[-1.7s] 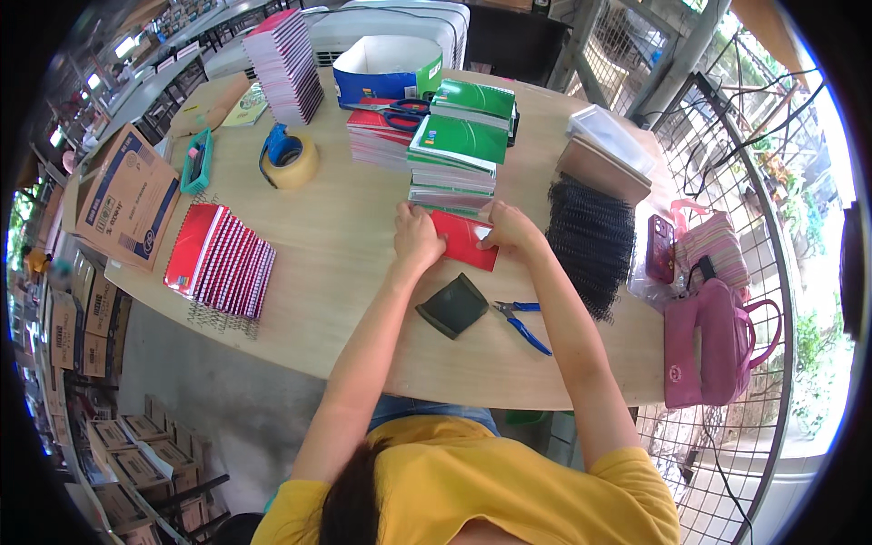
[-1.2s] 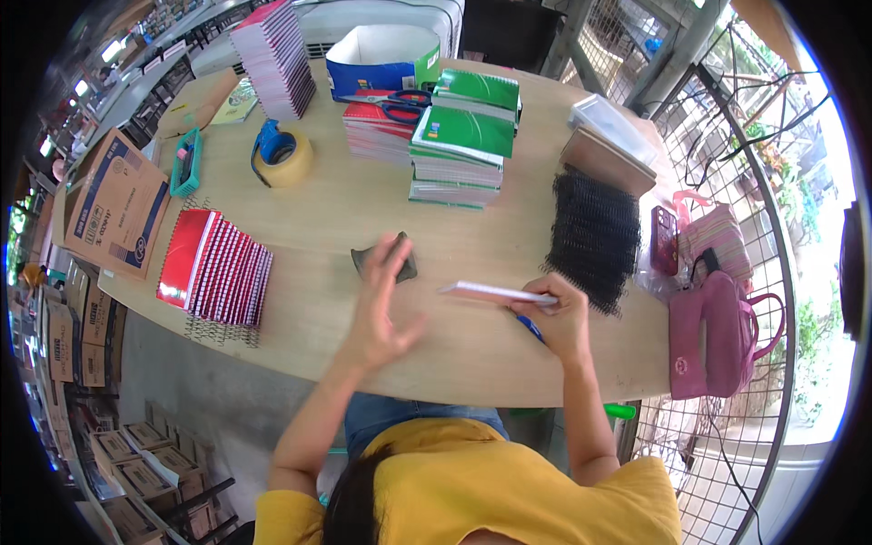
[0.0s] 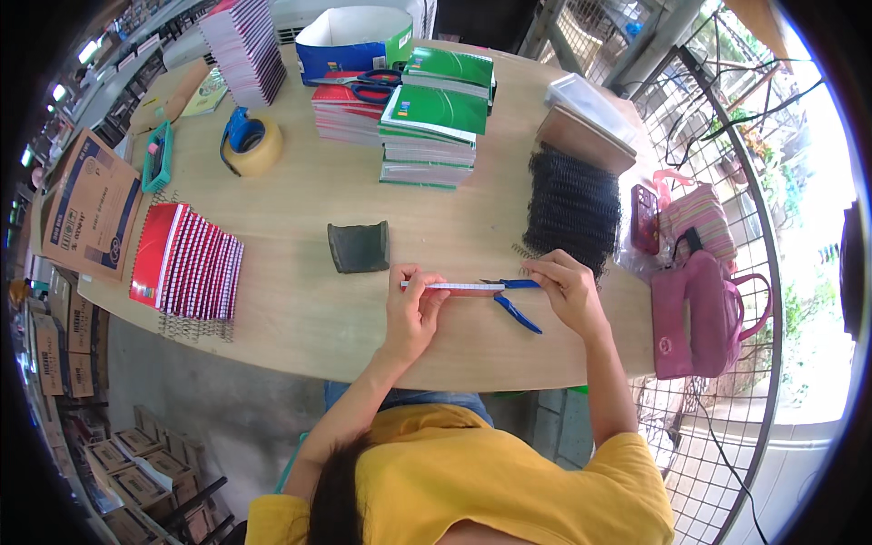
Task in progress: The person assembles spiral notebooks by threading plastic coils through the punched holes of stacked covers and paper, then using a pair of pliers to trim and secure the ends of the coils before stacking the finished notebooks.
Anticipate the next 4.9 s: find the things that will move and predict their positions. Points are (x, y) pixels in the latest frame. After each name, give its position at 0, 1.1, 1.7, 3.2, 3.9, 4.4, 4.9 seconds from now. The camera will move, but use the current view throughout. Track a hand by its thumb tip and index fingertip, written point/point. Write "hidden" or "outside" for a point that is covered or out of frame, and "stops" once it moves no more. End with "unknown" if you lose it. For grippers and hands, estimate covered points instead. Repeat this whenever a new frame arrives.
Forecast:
small red notebook: (454, 289) (458, 292) (458, 293) (435, 297) (440, 296) (436, 289) (427, 292)
dark curved rubber pad: (358, 247) (358, 247) (358, 247) (468, 268) (462, 268) (419, 255) (419, 255)
black spiral coil: (542, 263) (539, 273) (542, 285) (483, 301) (461, 298) (449, 278) (442, 264)
left hand: (447, 290)/(440, 280) (451, 291)/(446, 283) (454, 292)/(450, 284) (444, 301)/(403, 280) (406, 282)/(404, 272) (397, 279)/(390, 264) (395, 272)/(372, 226)
right hand: (536, 276)/(528, 263) (510, 302)/(517, 288) (502, 301)/(507, 287) (474, 258)/(466, 264) (472, 251)/(452, 261) (480, 244)/(474, 232) (524, 304)/(529, 270)

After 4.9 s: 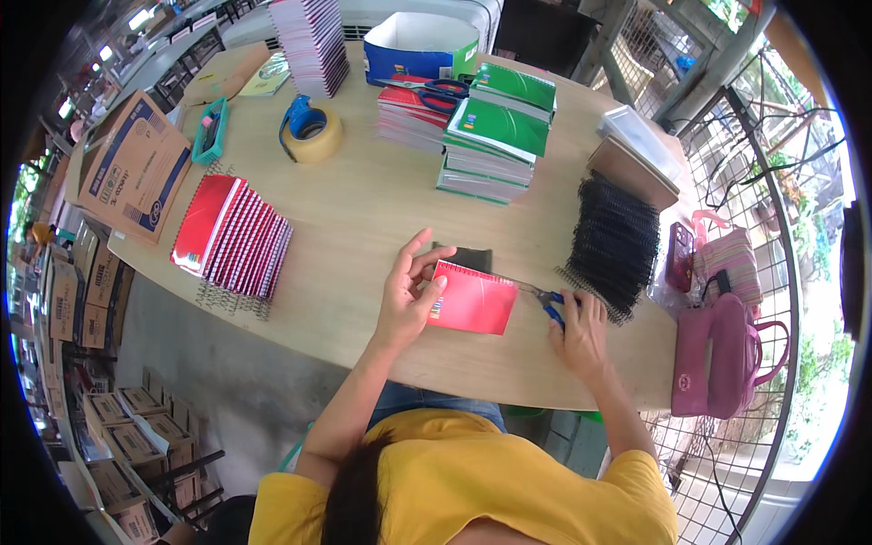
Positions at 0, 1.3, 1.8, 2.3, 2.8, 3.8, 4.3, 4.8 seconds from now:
small red notebook: (471, 300) (474, 324) (171, 231) (213, 226) (202, 221) stops
blue-handled pliers: (550, 304) (505, 285) (572, 279) (538, 310) (540, 295) stops
blue-handled scissors: (433, 93) (433, 93) (433, 93) (433, 93) (433, 93) (433, 94) (520, 87) (520, 87)
black spiral coil: (488, 275) (499, 303) hidden hidden hidden hidden hidden hidden
left hand: (443, 277)/(425, 230) (450, 287)/(431, 239) (176, 165)/(184, 152) (245, 174)/(251, 169) (414, 155)/(417, 159) (378, 111)/(390, 120) (370, 81)/(388, 98) (370, 79)/(392, 104)
right hand: (557, 324)/(566, 292) (511, 290)/(497, 259) (569, 290)/(569, 260) (539, 321)/(546, 294) (531, 240)/(548, 212) (421, 106)/(435, 74) (449, 103)/(467, 79) (407, 108)/(411, 129)

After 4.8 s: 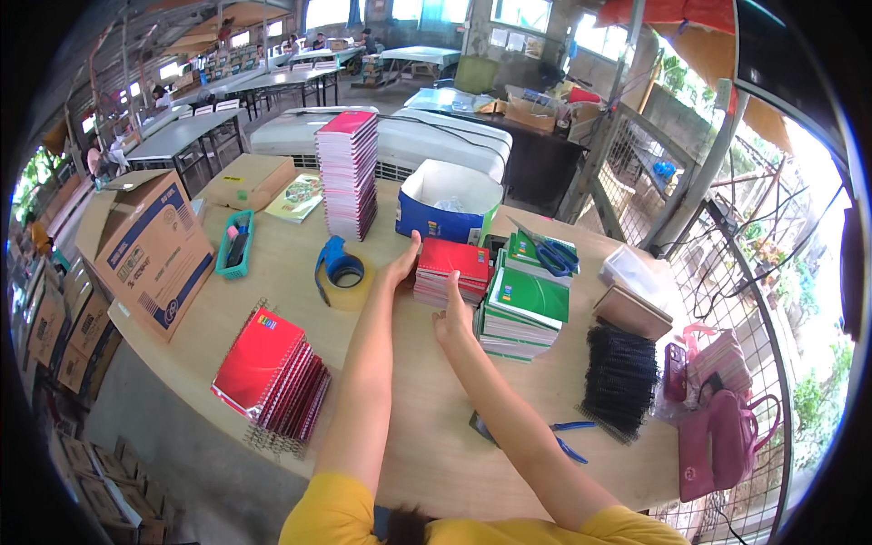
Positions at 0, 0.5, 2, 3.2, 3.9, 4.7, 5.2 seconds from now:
small red notebook: (454, 259) (419, 318) (516, 361) (531, 450) (520, 452) stops
stack of unbound red notebooks: (452, 272) (424, 331) (518, 372) stops
dark curved rubber pad: (484, 426) (484, 426) (484, 426) (484, 426) (484, 426) (484, 426) (570, 380)
black spiral coil: hidden hidden hidden (610, 427) (579, 460) (584, 458) (573, 460)
left hand: (425, 233)/(436, 257) (423, 368)/(427, 363) (481, 346)/(468, 339) (517, 449)/(511, 440) (513, 450)/(501, 441) stops
right hand: (464, 273)/(458, 288) (439, 321)/(436, 330) (586, 413)/(595, 394) (620, 423)/(620, 414) (557, 462)/(558, 454) (550, 463)/(553, 453) (568, 405)/(571, 356)

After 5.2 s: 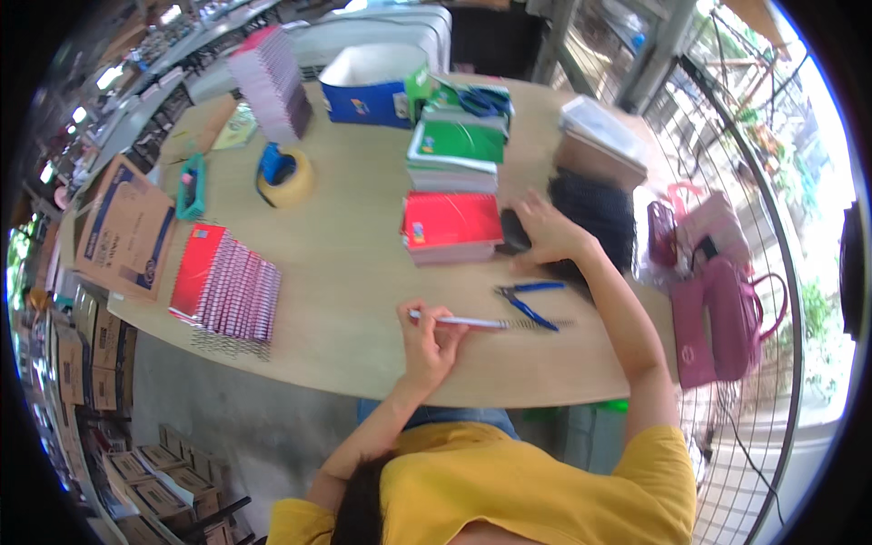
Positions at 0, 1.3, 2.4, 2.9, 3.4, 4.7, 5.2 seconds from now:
small red notebook: (456, 323) (470, 319) (451, 322) (457, 325) (462, 331) (468, 341) (466, 342)
dark curved rubber pad: (514, 230) (451, 203) (516, 308) (488, 316) (478, 307) stops
blue-handled pliers: (527, 300) (527, 300) (527, 300) (527, 300) (527, 300) (515, 298) (486, 305)
black spiral coil: (531, 324) (522, 324) (521, 343) (512, 342) (480, 334) stops
left hand: (465, 325)/(446, 313) (476, 329)/(453, 309) (473, 331)/(434, 302) (480, 335)/(445, 305) (432, 310)/(428, 298) (444, 317)/(422, 269) (443, 316)/(421, 272)
right hand: (520, 261)/(513, 204) (443, 221)/(459, 185) (536, 301)/(498, 308) (495, 319)/(486, 310) (491, 306)/(481, 304) (514, 317)/(506, 276) (496, 317)/(478, 290)

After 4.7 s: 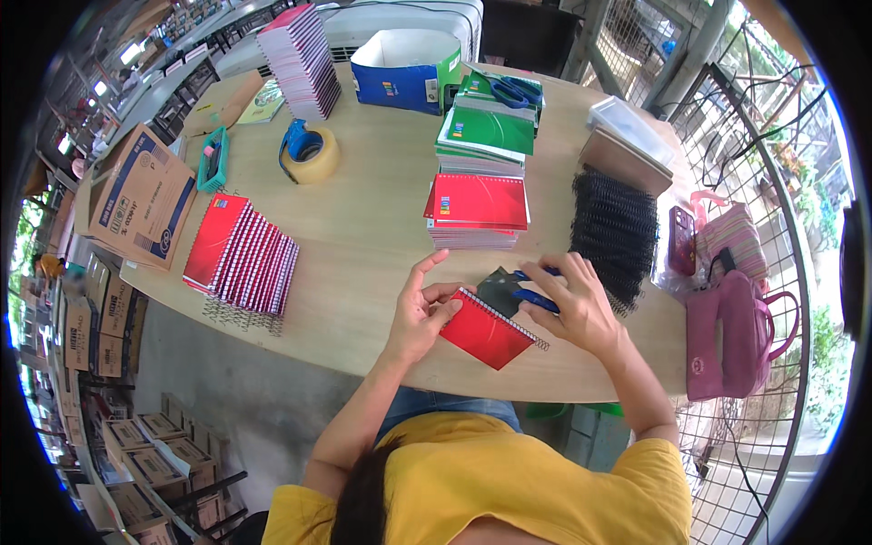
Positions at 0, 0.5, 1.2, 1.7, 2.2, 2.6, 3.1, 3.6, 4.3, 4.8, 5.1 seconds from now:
small red notebook: (484, 330) (481, 331) (209, 237) stops
small red notebook: (480, 200) (480, 200) (480, 200) (480, 200) (458, 218) (477, 347) (475, 332) stops
blue-handled pliers: (535, 287) (491, 296) (567, 297) (520, 291) (554, 284) stops
black spiral coil: (504, 317) (497, 317) (180, 225) hidden hidden hidden hidden hidden hidden hidden hidden
black spiral coil: hidden hidden hidden hidden hidden (602, 278) (568, 326) (556, 333) (556, 333) (554, 340) (550, 339)
left hand: (462, 302)/(444, 253) (461, 302)/(442, 256) (173, 263)/(164, 251) (413, 196)/(391, 183) (430, 211)/(414, 178) (462, 343)/(463, 328) (463, 328)/(455, 318) (464, 330)/(455, 320) (473, 334)/(455, 321) stops
right hand: (532, 308)/(528, 266) (514, 307)/(499, 277) (591, 300)/(592, 278) (543, 301)/(549, 274) (597, 288)/(597, 276) (595, 265)/(598, 256) (554, 328)/(542, 315) (537, 336)/(531, 331) (532, 340)/(530, 329) (525, 343)/(523, 329) (517, 341)/(522, 333)

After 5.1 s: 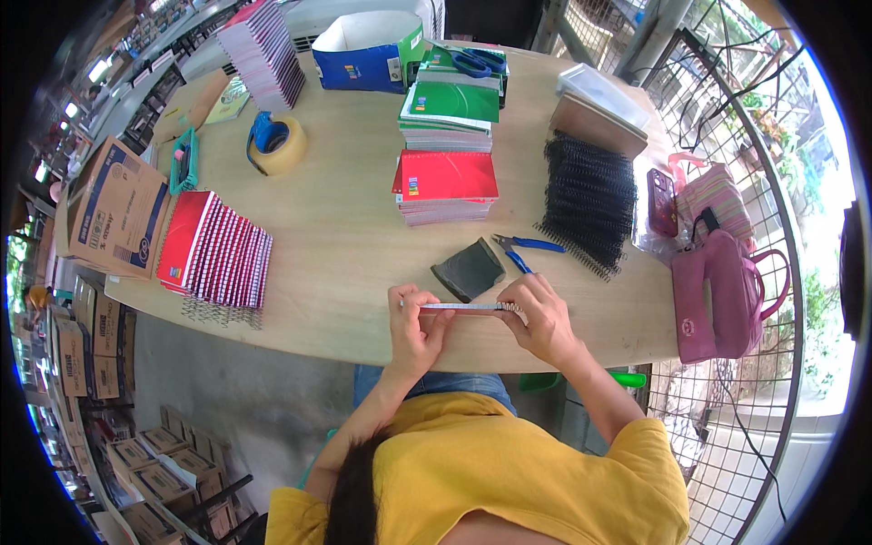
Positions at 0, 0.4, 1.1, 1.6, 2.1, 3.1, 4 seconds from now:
small red notebook: (454, 308) (445, 308) (454, 299) (468, 300) (468, 310) (461, 314) (183, 239)
dark curved rubber pad: (467, 270) (464, 272) (520, 279) (487, 287) (476, 279) stops
blue-handled pliers: (522, 249) (522, 249) (522, 249) (522, 249) (522, 249) (481, 262) (551, 264)
black spiral coil: (531, 308) (514, 314) (525, 320) (508, 312) (479, 309) (482, 297) hidden
left hand: (454, 309)/(433, 298) (459, 314)/(430, 299) (467, 303)/(432, 279) (476, 302)/(444, 275) (436, 289)/(428, 267) (437, 291)/(414, 239) (193, 177)/(197, 181)
right hand: (498, 312)/(502, 303) (466, 286)/(485, 248) (515, 286)/(492, 280) (488, 294)/(492, 269) (475, 287)/(468, 271) (490, 281)/(466, 252) (558, 275)/(552, 247)

